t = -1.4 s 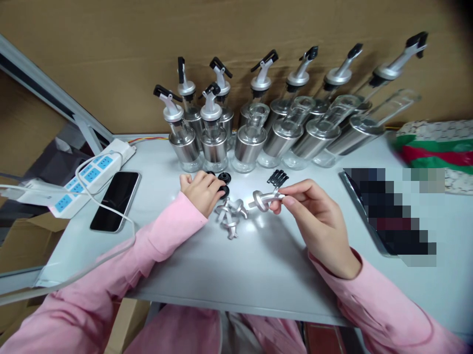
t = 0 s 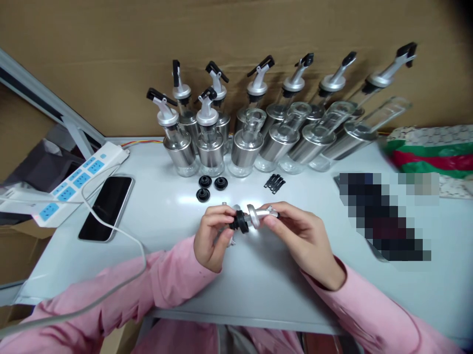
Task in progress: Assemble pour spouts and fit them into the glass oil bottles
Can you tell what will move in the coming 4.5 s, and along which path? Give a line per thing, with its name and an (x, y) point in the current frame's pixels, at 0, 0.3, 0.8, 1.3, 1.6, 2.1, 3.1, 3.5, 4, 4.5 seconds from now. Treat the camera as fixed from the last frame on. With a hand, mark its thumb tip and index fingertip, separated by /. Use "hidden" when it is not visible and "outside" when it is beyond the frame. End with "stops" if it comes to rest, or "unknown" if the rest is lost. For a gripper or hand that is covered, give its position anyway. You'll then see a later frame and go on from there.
silver pour spout: (258, 215) (256, 223) (253, 224) (253, 232) (252, 234) (250, 228) (251, 226) (251, 230) (253, 233) (253, 237)
black round stopper: (239, 221) (240, 223) (238, 223) (238, 231) (239, 234) (239, 229) (250, 230) (250, 233) (253, 236) (253, 239)
left hand: (228, 229)/(234, 221) (227, 228)/(233, 224) (224, 227)/(233, 223) (229, 236)/(234, 228) (233, 240)/(235, 234) (236, 234)/(239, 226) (240, 241)/(245, 226) (249, 247)/(249, 238) (250, 246)/(252, 243) (254, 252)/(250, 245)
right hand: (262, 218)/(258, 221) (258, 226)/(254, 228) (257, 228)/(247, 225) (256, 236)/(249, 235) (254, 237)/(250, 243) (253, 232)/(255, 246) (252, 232)/(241, 219) (252, 236)/(239, 226) (254, 240)/(241, 231) (255, 248)/(244, 237)

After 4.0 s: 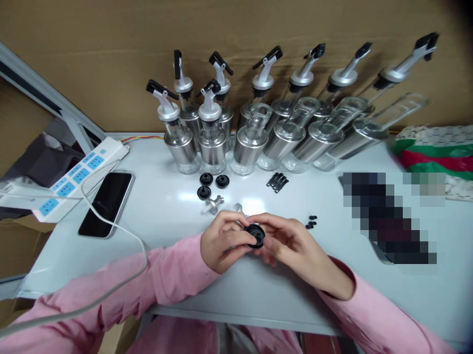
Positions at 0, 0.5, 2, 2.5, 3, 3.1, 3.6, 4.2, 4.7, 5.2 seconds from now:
silver pour spout: (255, 233) (255, 236) (251, 220) (244, 219) (247, 224) (245, 222) (245, 227) (247, 241) (248, 244) (245, 246)
black round stopper: (255, 236) (255, 239) (251, 236) (244, 234) (245, 238) (240, 234) (232, 236) (231, 242) (233, 247) (234, 249)
black flip lever: (282, 185) (282, 185) (282, 185) (282, 185) (281, 230) (280, 232) (260, 234) (265, 234) (263, 240) (265, 242)
left hand: (252, 246)/(254, 243) (255, 252)/(252, 245) (248, 243)/(250, 223) (240, 239)/(243, 225) (243, 243)/(247, 230) (240, 241)/(246, 225) (231, 244)/(253, 227) (239, 254)/(254, 238) (238, 255)/(255, 242) (243, 263)/(252, 246)
right hand: (256, 240)/(242, 230) (256, 248)/(245, 237) (252, 241)/(256, 228) (273, 208)/(277, 198) (281, 211)/(281, 208) (283, 221)/(274, 213) (265, 228)/(263, 231) (261, 234)/(261, 233) (261, 234)/(259, 232) (263, 240)/(260, 230)

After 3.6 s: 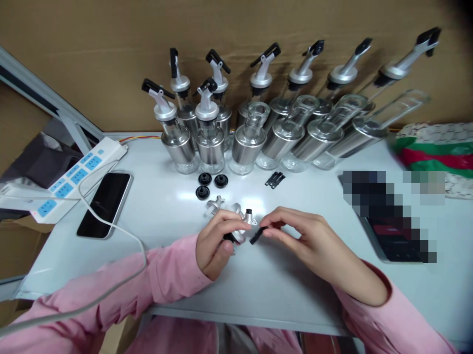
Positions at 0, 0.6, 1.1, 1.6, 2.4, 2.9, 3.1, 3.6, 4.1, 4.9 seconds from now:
silver pour spout: (243, 227) (245, 241) (246, 244) (244, 247) (243, 247) (243, 246) (243, 246) (244, 253) stops
black round stopper: (230, 237) (229, 243) (231, 248) (232, 250) (228, 248) (229, 247) (229, 247) (229, 253) stops
black flip lever: (258, 235) (262, 236) (260, 242) (262, 245) (258, 251) (257, 249) (257, 249) (262, 256) (261, 257) (258, 264)
left hand: (229, 244)/(251, 227) (236, 255)/(252, 239) (236, 256)/(254, 242) (241, 264)/(250, 247) (253, 267)/(245, 248) (252, 265)/(244, 244) (253, 264)/(246, 247) (257, 280)/(246, 254) (253, 270)/(244, 246) (254, 273)/(245, 247)
right hand: (263, 228)/(262, 231) (259, 234)/(259, 233) (259, 234)/(258, 232) (261, 240)/(259, 231) (259, 251)/(258, 238) (259, 249)/(261, 236) (258, 248)/(260, 236) (262, 267)/(262, 242) (257, 259)/(255, 238) (256, 266)/(247, 250)

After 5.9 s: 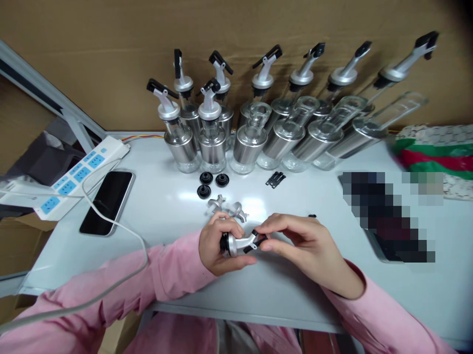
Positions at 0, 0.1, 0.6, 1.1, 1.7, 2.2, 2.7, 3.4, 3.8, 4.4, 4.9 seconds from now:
black flip lever: (255, 245) (257, 244) (257, 248) (259, 252) (265, 238) (262, 246) (259, 245) (260, 254) (260, 258) (258, 257) (259, 249)
left hand: (260, 267)/(240, 239) (260, 273)/(239, 238) (265, 281)/(240, 240) (263, 275)/(242, 241) (258, 261)/(239, 236) (261, 265)/(240, 236) (262, 271)/(241, 236) (262, 285)/(245, 240) (262, 290)/(246, 241) (262, 291)/(245, 241) (255, 264)/(242, 238)
right hand: (259, 245)/(254, 236) (260, 246)/(258, 240) (260, 245)/(249, 231) (257, 251)/(255, 237) (263, 233)/(256, 225) (262, 244)/(264, 235) (261, 240)/(265, 235) (260, 258)/(275, 255) (262, 262)/(266, 264) (259, 261)/(270, 267) (254, 260)/(247, 235)

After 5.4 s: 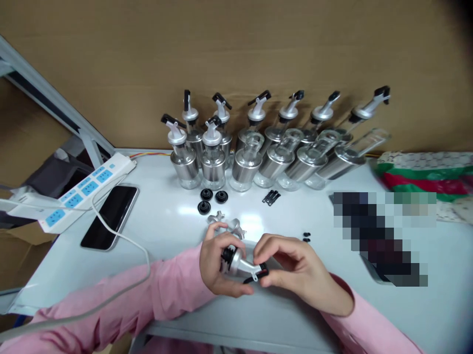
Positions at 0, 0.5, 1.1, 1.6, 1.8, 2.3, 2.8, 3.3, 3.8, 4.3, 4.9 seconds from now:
silver pour spout: (242, 266) (248, 245) (262, 218) (274, 194) (273, 219) (298, 260) (287, 215) (278, 223) (280, 220) (275, 231) (279, 226)
black round stopper: (228, 258) (235, 240) hidden hidden hidden hidden hidden hidden hidden hidden hidden
black flip lever: (256, 276) (260, 255) (268, 217) (274, 185) (275, 208) (306, 243) (304, 202) (302, 215) (301, 208) (293, 225) (292, 219)
glass oil bottle with steel sleeve: (245, 165) (245, 165) (245, 165) (259, 202) (259, 217) (255, 239) (255, 233) (257, 241) (256, 239) (252, 242) (253, 238)
left hand: (258, 299)/(243, 248) (247, 265)/(243, 224) outside/(278, 325) (261, 305)/(270, 269) (262, 306)/(271, 269) (240, 269)/(234, 253) (238, 267)/(258, 248) (238, 268)/(265, 251) (239, 268)/(265, 252) (240, 270)/(267, 256) (239, 269)/(264, 249)
right hand: (257, 282)/(255, 266) (267, 257)/(263, 245) (251, 167)/(258, 166) (267, 185)/(274, 190) (270, 207)/(273, 212) (305, 247)/(301, 240) (306, 203)/(311, 208) (289, 228)/(277, 216) (293, 231)/(281, 218) (288, 232)/(275, 223) (261, 234)/(259, 212)

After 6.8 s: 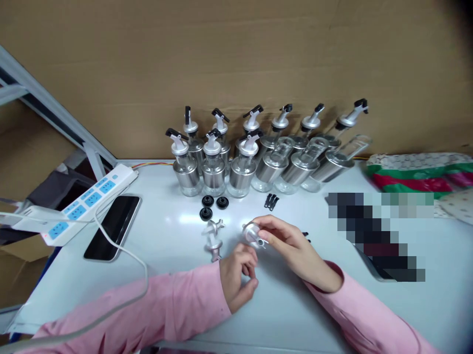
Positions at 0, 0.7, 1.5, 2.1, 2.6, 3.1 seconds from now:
silver pour spout: (253, 235) (255, 255) (253, 247) stops
small black spout tip: (305, 233) (305, 233) (305, 233) (305, 233) (305, 233) (280, 227)
left hand: (254, 282)/(254, 272) (245, 257)/(252, 277) (248, 256)/(247, 278) (250, 258)/(254, 273) (252, 255)/(254, 274) (253, 256)/(255, 274)
right hand: (258, 231)/(250, 229) (255, 244)/(251, 252) (257, 238)/(253, 247) (258, 236)/(256, 238) (306, 229)/(308, 230) (282, 228)/(278, 233)

